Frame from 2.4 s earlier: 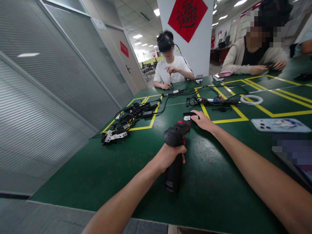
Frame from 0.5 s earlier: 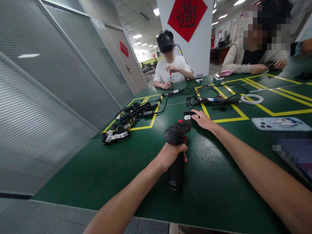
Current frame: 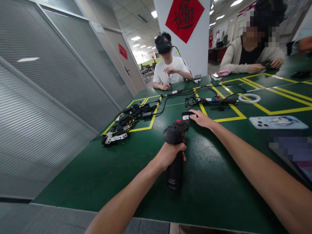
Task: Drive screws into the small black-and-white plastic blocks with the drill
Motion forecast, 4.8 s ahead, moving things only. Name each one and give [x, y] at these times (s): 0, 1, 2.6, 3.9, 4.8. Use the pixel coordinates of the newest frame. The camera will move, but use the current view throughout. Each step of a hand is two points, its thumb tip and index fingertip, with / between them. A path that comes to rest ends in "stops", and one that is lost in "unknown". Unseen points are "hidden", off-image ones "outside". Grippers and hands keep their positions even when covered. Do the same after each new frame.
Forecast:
black cordless drill: [175, 146] [176, 145] [176, 145] [188, 156] [194, 171]
left hand: [187, 148]/[185, 143] [187, 146]/[186, 143] [187, 146]/[185, 141] [192, 160]/[187, 146] [189, 160]/[192, 141]
right hand: [190, 116]/[188, 111] [190, 115]/[188, 111] [190, 115]/[188, 111] [197, 106]/[191, 107] [194, 112]/[192, 109]

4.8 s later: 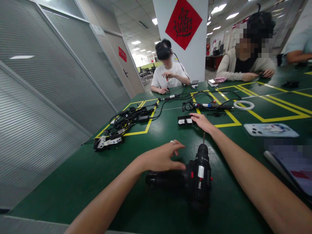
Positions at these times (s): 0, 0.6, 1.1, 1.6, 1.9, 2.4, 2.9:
small white plastic piece: [185, 121] [188, 122] [185, 122] [183, 122] [185, 122] [184, 120] [190, 112]
left hand: [185, 169]/[188, 147] [186, 126]/[187, 119] [184, 124]/[182, 116] [185, 125]/[183, 115] [183, 124]/[184, 121] [182, 121]/[181, 121] [186, 125]/[182, 122]
right hand: [192, 117]/[189, 114] [192, 118]/[188, 116] [188, 112]/[182, 108] [189, 117]/[182, 111] [196, 116]/[191, 120] [191, 117]/[189, 120] [194, 112]/[194, 112]

